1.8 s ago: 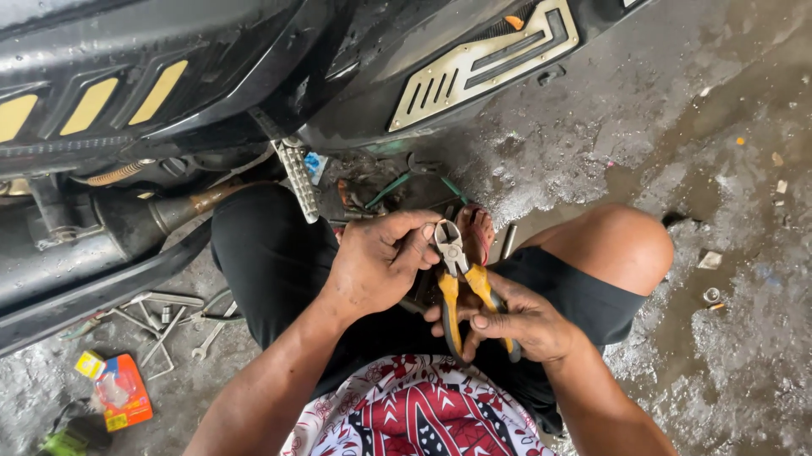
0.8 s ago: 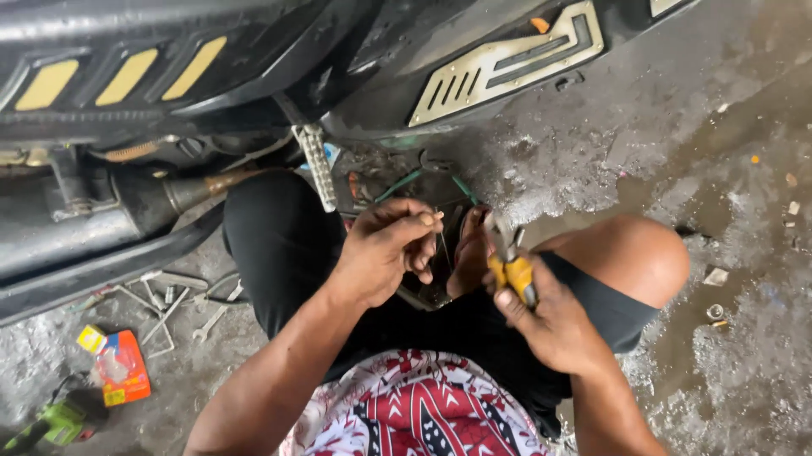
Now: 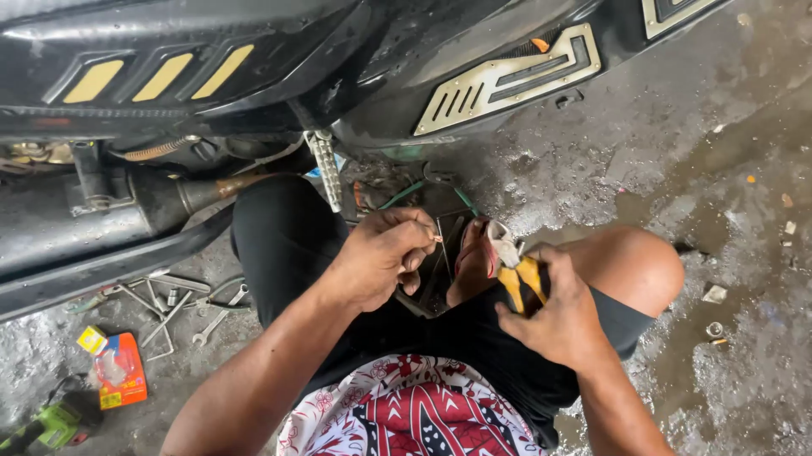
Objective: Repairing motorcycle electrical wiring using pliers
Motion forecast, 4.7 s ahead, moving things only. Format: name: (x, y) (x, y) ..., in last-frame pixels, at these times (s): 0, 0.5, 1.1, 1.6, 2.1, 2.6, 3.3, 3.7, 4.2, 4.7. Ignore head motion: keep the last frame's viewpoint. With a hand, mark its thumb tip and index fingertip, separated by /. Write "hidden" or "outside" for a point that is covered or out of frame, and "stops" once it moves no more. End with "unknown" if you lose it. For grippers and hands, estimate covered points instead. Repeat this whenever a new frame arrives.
yellow-handled cutting pliers: (518, 272) (512, 256) (511, 254) (504, 259) (508, 256) (507, 261) (516, 241) (513, 249) stops
thin wire with small metal terminal: (440, 237) (441, 253) (445, 253) (443, 253) (442, 256) (443, 257) (432, 254) (445, 251) stops
left hand: (433, 236)/(437, 243) (434, 251)/(435, 257) (431, 246)/(427, 264) (427, 245)/(427, 262) (432, 247)/(437, 258) (429, 248)/(434, 263) (419, 249)/(427, 263) (430, 251)/(435, 261) stops
right hand: (499, 311)/(538, 250) (524, 259)/(503, 232) (530, 265)/(482, 229) (517, 278)/(480, 232) (511, 282)/(491, 237) (513, 266)/(483, 240) (518, 271)/(494, 214) (541, 266)/(488, 219) (540, 267)/(488, 225) (538, 260)/(483, 220)

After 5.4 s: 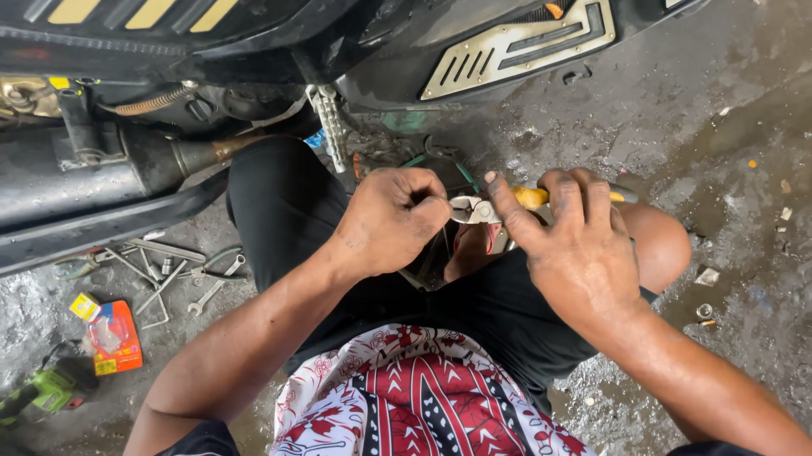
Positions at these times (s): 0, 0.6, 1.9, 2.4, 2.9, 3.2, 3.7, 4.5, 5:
yellow-handled cutting pliers: (521, 213) (514, 216) (532, 192) (532, 186) (525, 186) (527, 181) (533, 178) stops
thin wire with small metal terminal: (454, 210) (443, 219) (456, 175) (463, 166) (461, 164) (464, 157) stops
left hand: (434, 209)/(438, 224) (429, 211)/(431, 224) (447, 187)/(462, 195) (454, 180)/(466, 174) (452, 174)/(462, 172) (459, 164)/(467, 163) (459, 159)/(466, 159) (464, 164)/(467, 162) (464, 174)/(459, 175)
right hand: (545, 225)/(494, 182) (535, 227)/(489, 180) (536, 213)/(517, 154) (535, 212)/(518, 149) (501, 212)/(511, 149) (526, 211)/(513, 146) (533, 196)/(518, 143) (547, 185)/(525, 150) (550, 192)/(523, 153)

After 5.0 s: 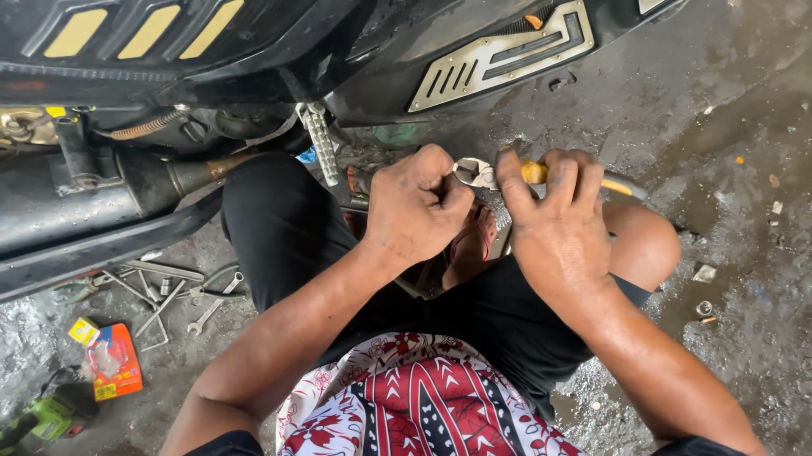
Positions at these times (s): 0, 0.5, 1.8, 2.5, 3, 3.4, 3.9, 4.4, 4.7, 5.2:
yellow-handled cutting pliers: (523, 181) (516, 193) (531, 213) (532, 217) (521, 213) (509, 230) (518, 241) (550, 229) (491, 246) (503, 202)
thin wire with small metal terminal: (455, 167) (452, 174) (466, 220) (460, 216) (455, 204) (449, 210) (448, 206) (434, 195) (432, 199) (445, 191)
left hand: (453, 181)/(448, 182) (452, 185)/(447, 182) (460, 215)/(443, 230) (445, 213)/(441, 230) (445, 202)/(452, 217) (444, 209)/(452, 218) (443, 206)/(452, 202) (430, 183)/(432, 180) (431, 187)/(433, 182) (427, 183)/(437, 185)
right hand: (538, 194)/(509, 158) (528, 199)/(509, 173) (546, 225)/(505, 182) (547, 222)/(509, 185) (525, 235)/(503, 188) (496, 236)/(487, 204) (497, 243)/(508, 234) (545, 211)/(525, 212) (470, 260)/(474, 249) (508, 209)/(499, 156)

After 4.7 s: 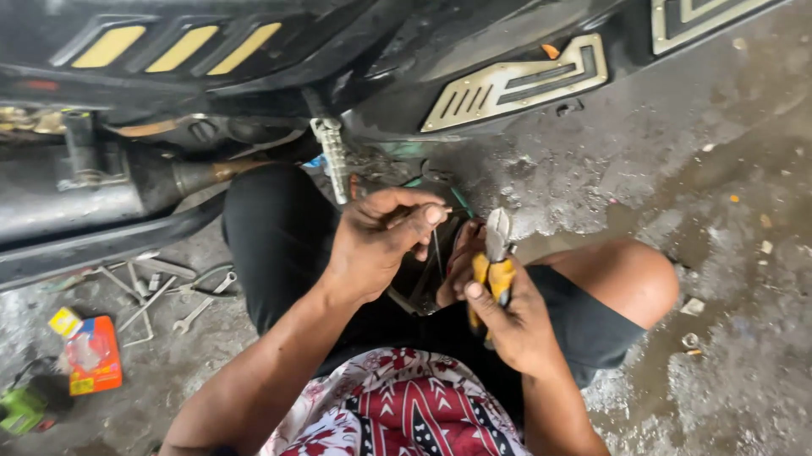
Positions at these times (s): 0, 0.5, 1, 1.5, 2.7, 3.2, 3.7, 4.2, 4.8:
yellow-handled cutting pliers: (494, 270) (509, 229) (510, 227) (490, 241) (490, 256) (489, 262) (492, 262) (499, 256) (506, 264)
thin wire with small metal terminal: (439, 222) (453, 215) (454, 218) (448, 210) (440, 230) (449, 228) (457, 225) (455, 220) (456, 238)
left hand: (439, 210)/(441, 204) (436, 206)/(445, 208) (446, 207)/(451, 209) (436, 201)/(442, 201) (419, 224)/(425, 210) (418, 233)/(425, 226) (429, 236)/(436, 223) (440, 227)/(446, 216) (446, 232)/(453, 222)
right hand: (472, 283)/(476, 271) (513, 235)/(509, 184) (504, 227)/(495, 191) (471, 245)/(481, 216) (466, 267)/(470, 215) (471, 274)/(466, 220) (475, 277)/(468, 227) (483, 270)/(479, 219) (491, 266)/(490, 230)

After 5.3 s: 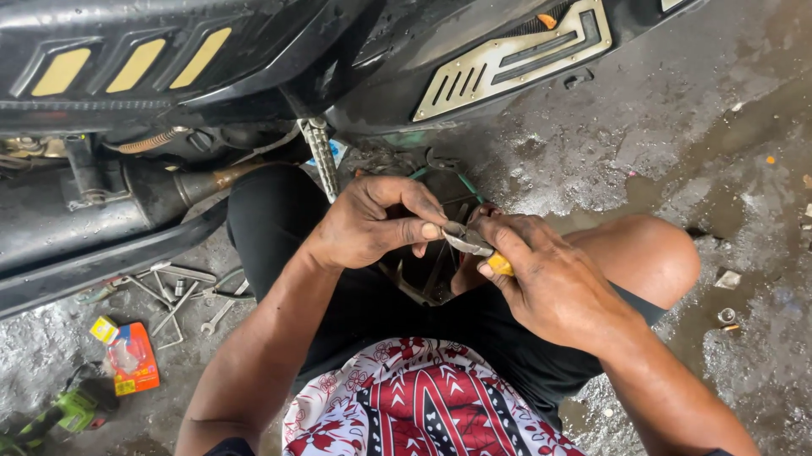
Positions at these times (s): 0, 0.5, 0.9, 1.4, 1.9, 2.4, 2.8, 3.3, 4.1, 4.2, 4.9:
yellow-handled cutting pliers: (500, 260) (510, 264) (497, 252) (478, 252) (479, 250) (490, 252) (494, 257) (501, 253) (482, 259) stops
thin wire with small metal terminal: (444, 233) (455, 230) (457, 210) (453, 204) (449, 207) (456, 214) (448, 223) (439, 210) (454, 232) (452, 230) (441, 231)
left hand: (434, 235)/(441, 225) (446, 234)/(449, 224) (444, 202)/(458, 188) (443, 199)/(453, 194) (438, 199)/(449, 195) (444, 206)/(447, 209) (441, 216)/(443, 216) (438, 214)/(439, 208) (454, 239)/(450, 235) (453, 238)/(450, 238) (440, 230)/(439, 228)
right hand: (489, 271)/(480, 225) (491, 277)/(491, 239) (479, 262)/(489, 217) (461, 257)/(490, 210) (464, 259)/(489, 214) (487, 258)/(501, 221) (495, 262)/(495, 226) (482, 241)/(503, 212) (465, 241)/(491, 228) (462, 244)/(485, 230) (464, 245)/(485, 223)

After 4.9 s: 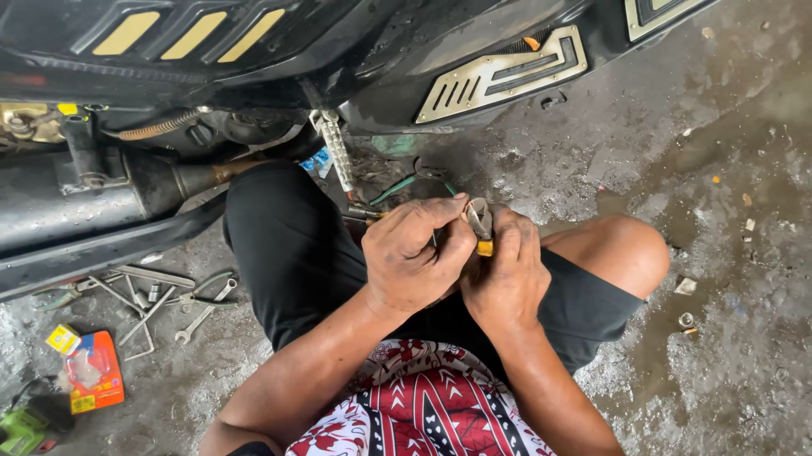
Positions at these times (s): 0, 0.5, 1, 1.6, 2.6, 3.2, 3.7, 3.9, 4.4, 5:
yellow-handled cutting pliers: (486, 244) (493, 247) (527, 245) (527, 242) (533, 207) (530, 220) (533, 221) (532, 263) (519, 275) (519, 275)
thin wire with small metal terminal: (466, 209) (468, 203) (470, 241) (467, 248) (474, 208) (481, 230) (490, 220) stops
left hand: (464, 208)/(465, 205) (458, 203)/(465, 200) (459, 244)/(457, 248) (460, 247)/(455, 250) (461, 198)/(470, 216) (472, 219)/(469, 235) (477, 219)/(482, 231) (473, 227)/(485, 210) (487, 247)/(484, 225) (486, 245)/(483, 223)
right hand: (472, 233)/(494, 211) (475, 243)/(497, 202) (538, 259)/(513, 214) (541, 252)/(512, 214) (528, 215)/(521, 174) (525, 209)/(507, 191) (518, 224)/(519, 194) (511, 278)/(508, 245) (494, 290)/(491, 253) (496, 287)/(498, 256)

